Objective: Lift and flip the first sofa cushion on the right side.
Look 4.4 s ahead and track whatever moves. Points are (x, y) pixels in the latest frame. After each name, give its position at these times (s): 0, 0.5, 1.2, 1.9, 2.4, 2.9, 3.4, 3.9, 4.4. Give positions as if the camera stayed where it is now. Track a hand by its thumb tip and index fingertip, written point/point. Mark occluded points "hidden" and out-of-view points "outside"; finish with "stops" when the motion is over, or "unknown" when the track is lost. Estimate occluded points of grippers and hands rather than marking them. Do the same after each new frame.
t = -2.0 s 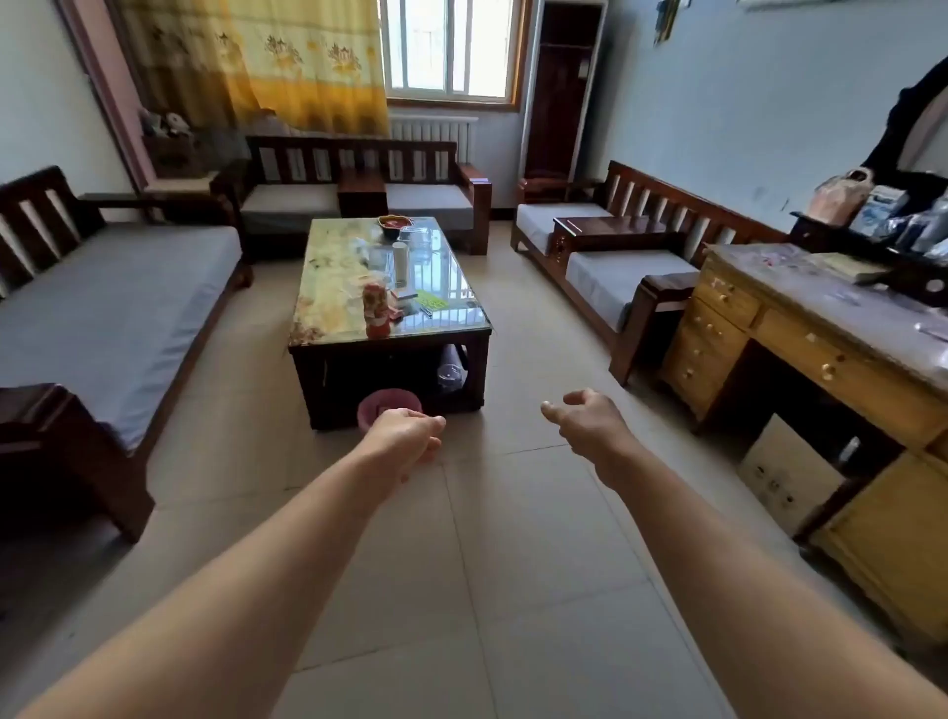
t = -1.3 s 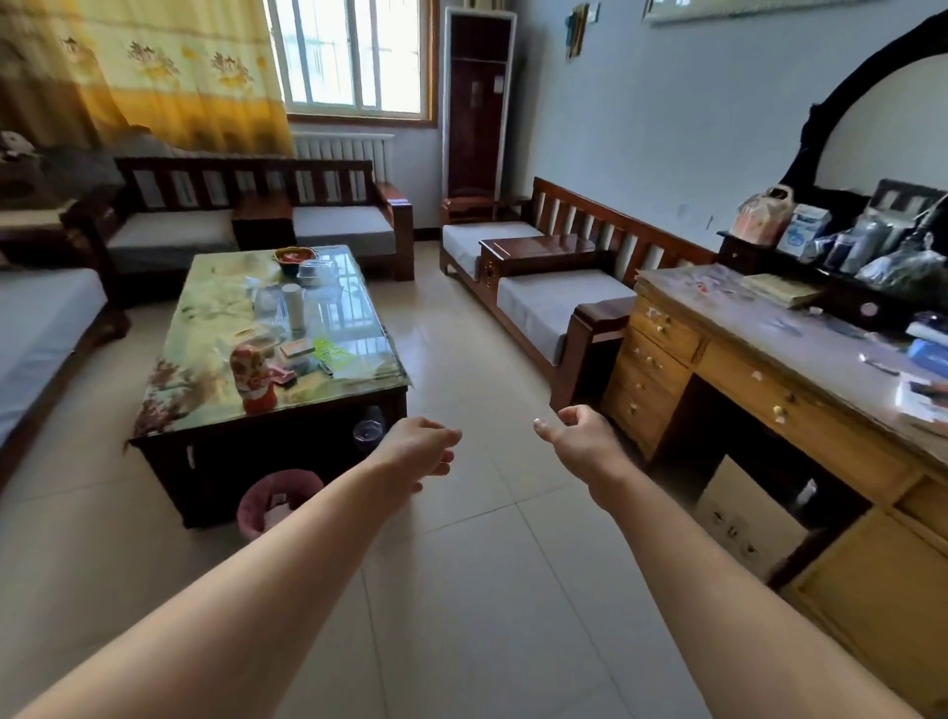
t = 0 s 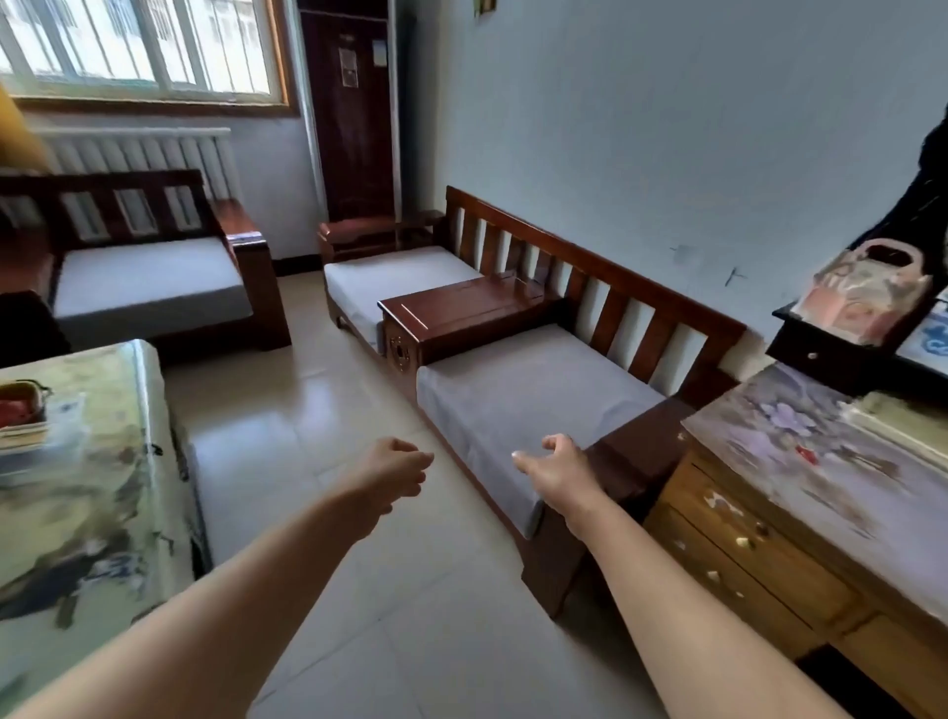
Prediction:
left hand: (430, 450)/(428, 455) (425, 331)/(420, 334) (467, 347)/(464, 345) (451, 424)/(480, 402) (458, 413)/(466, 413) (454, 416)/(456, 416) (449, 413)/(452, 412) (442, 411)/(458, 400) (440, 404)/(445, 405)
right hand: (512, 449)/(543, 437) (466, 348)/(498, 349) (485, 366)/(509, 369) (466, 437)/(495, 413) (480, 441)/(488, 428) (478, 430)/(473, 432) (474, 431)/(470, 432) (478, 455)/(486, 441) (481, 456)/(476, 442)

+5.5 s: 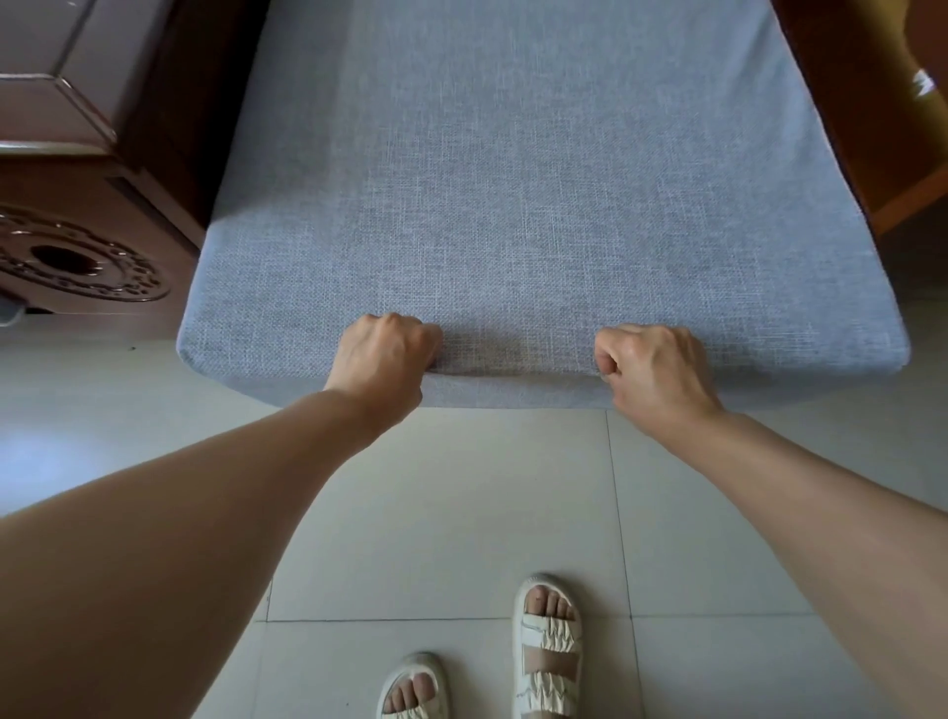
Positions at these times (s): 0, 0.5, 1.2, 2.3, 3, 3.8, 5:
grey fabric sofa seat cushion: (527, 126) (536, 196) (522, 219) stops
left hand: (395, 350)/(417, 350) (390, 464)/(414, 465) (478, 285)/(472, 243) (364, 17)/outside (600, 13)/outside (626, 41)/outside (336, 232)/(316, 208)
right hand: (640, 386)/(614, 375) (667, 514)/(634, 501) (638, 279)/(627, 238) (391, 10)/outside (637, 16)/outside outside (364, 209)/(387, 171)

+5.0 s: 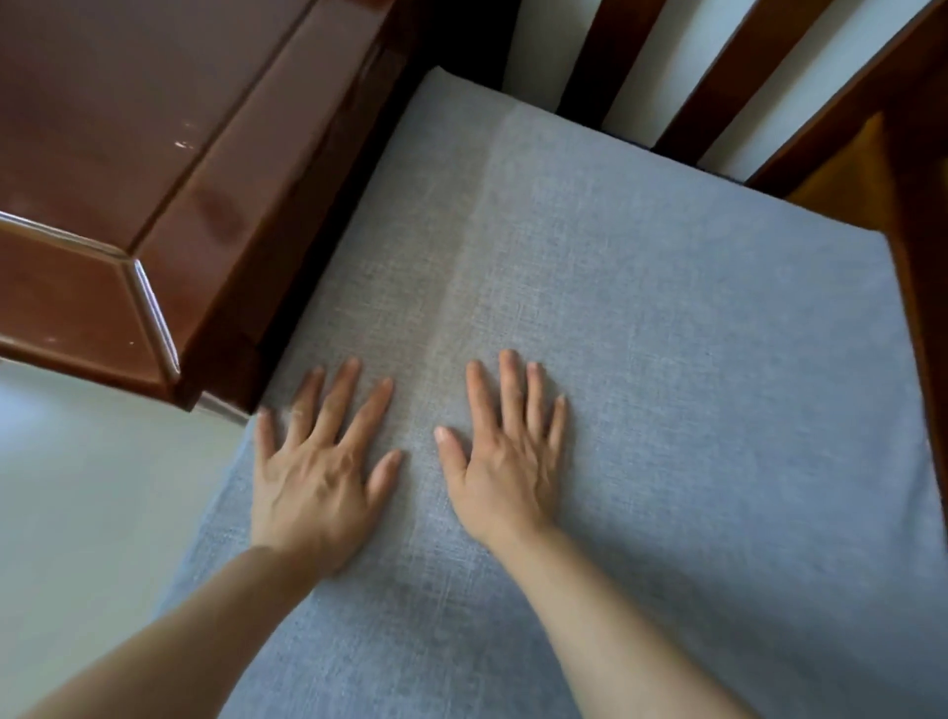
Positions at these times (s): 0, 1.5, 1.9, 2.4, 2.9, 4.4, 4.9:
left hand: (401, 453)/(382, 394) (538, 643)/(493, 551) (192, 684)/(112, 605) outside/(251, 645) outside/(567, 668) outside outside
right hand: (439, 428)/(474, 372) (852, 631)/(903, 542) (272, 643)/(270, 542) outside/(380, 615) outside/(729, 695) outside outside

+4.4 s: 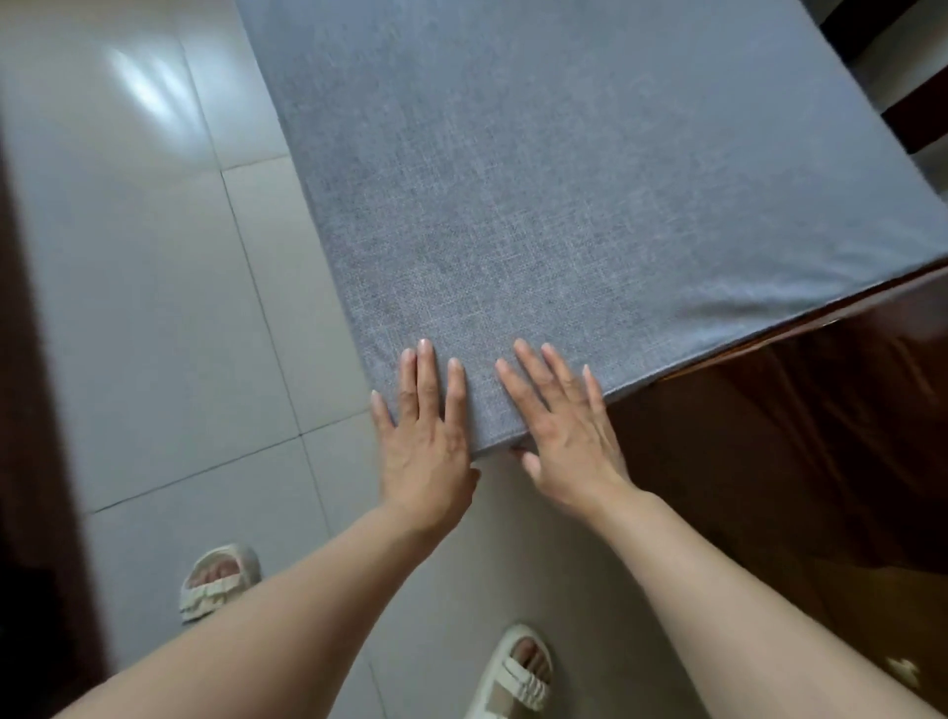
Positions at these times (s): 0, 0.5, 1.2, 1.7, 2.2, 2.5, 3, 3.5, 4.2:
grey fabric sofa seat cushion: (578, 156) (578, 156) (547, 160) (555, 154) (549, 143) (544, 145) (547, 148) (562, 165) (556, 161)
left hand: (479, 454)/(449, 349) (470, 456)/(463, 379) (482, 444)/(467, 412) (451, 455)/(470, 434) (480, 453)/(509, 419) (472, 450)/(479, 412) (464, 454)/(474, 428) (428, 462)/(375, 427) (371, 421)/(390, 395)
right hand: (524, 457)/(505, 356) (495, 434)/(499, 365) (495, 448)/(511, 395) (505, 438)/(521, 422) (532, 399)/(519, 405) (522, 427)/(500, 416) (491, 439)/(509, 427) (432, 454)/(436, 421) (391, 458)/(392, 426)

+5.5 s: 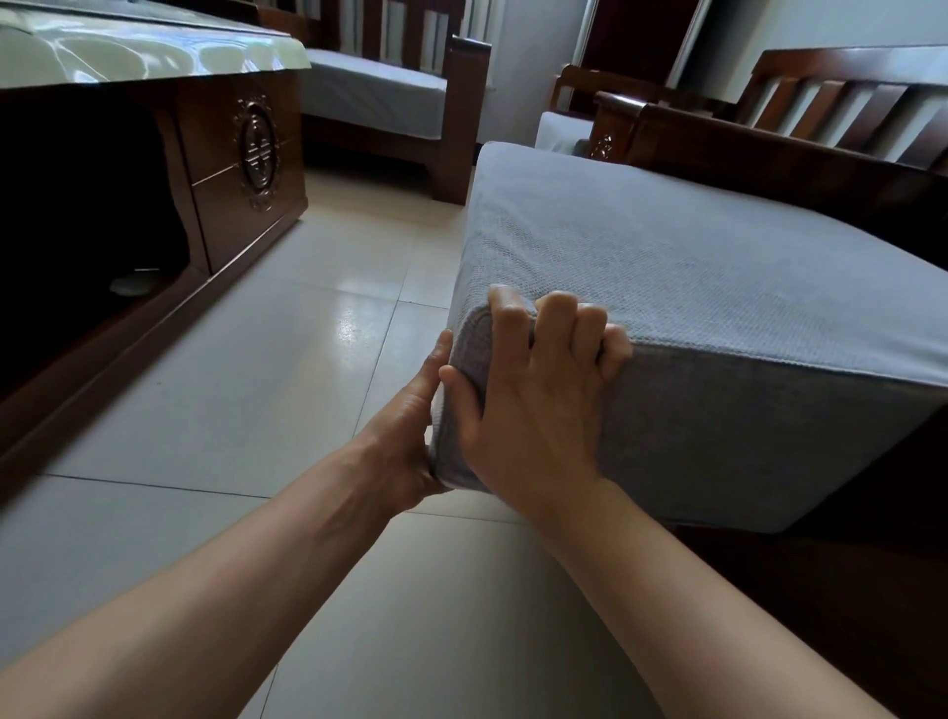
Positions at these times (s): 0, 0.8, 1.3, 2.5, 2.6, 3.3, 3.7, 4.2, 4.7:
grey fabric sofa seat cushion: (696, 304) (759, 308) (735, 317) (793, 204) (791, 209) (828, 137) (771, 222) (752, 282) (850, 119)
left hand: (462, 337)/(494, 393) (579, 421)/(489, 296) (577, 462)/(677, 441) (656, 320)/(802, 215) (653, 321)/(798, 217) (659, 290)/(808, 128) (639, 351)/(769, 219) (592, 423)/(733, 306) (695, 282)/(849, 51)
right hand: (452, 366)/(506, 298) (652, 459)/(686, 372) (701, 463)/(703, 421) (754, 369)/(831, 266) (721, 364)/(823, 271) (823, 235)/(878, 155) (765, 322)/(815, 237) (735, 395)/(781, 321) (876, 213)/(926, 133)

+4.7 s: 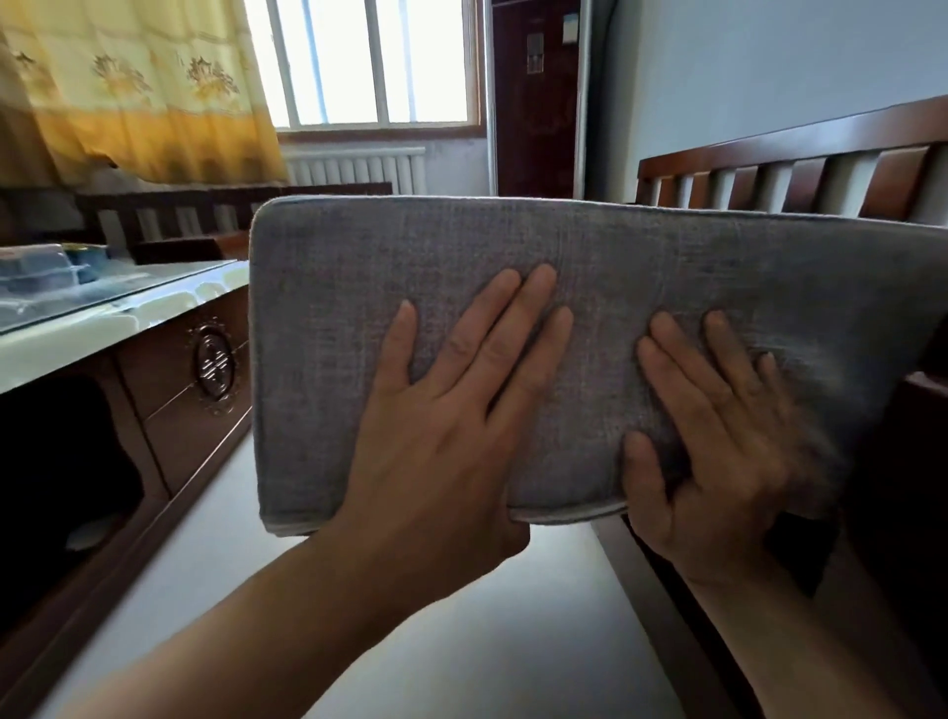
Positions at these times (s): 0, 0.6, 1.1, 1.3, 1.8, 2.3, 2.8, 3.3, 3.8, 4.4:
grey fabric sofa seat cushion: (585, 341) (565, 112) outside outside outside outside (545, 0) outside outside outside
left hand: (526, 493)/(549, 302) (533, 254)/(520, 58) (623, 4)/outside outside (544, 17)/outside (536, 22)/outside (534, 3)/outside outside outside (361, 45)/(450, 2)
right hand: (638, 418)/(654, 338) (610, 75)/(604, 66) outside outside outside outside/(539, 15) outside/(578, 4) outside outside (344, 59)/outside

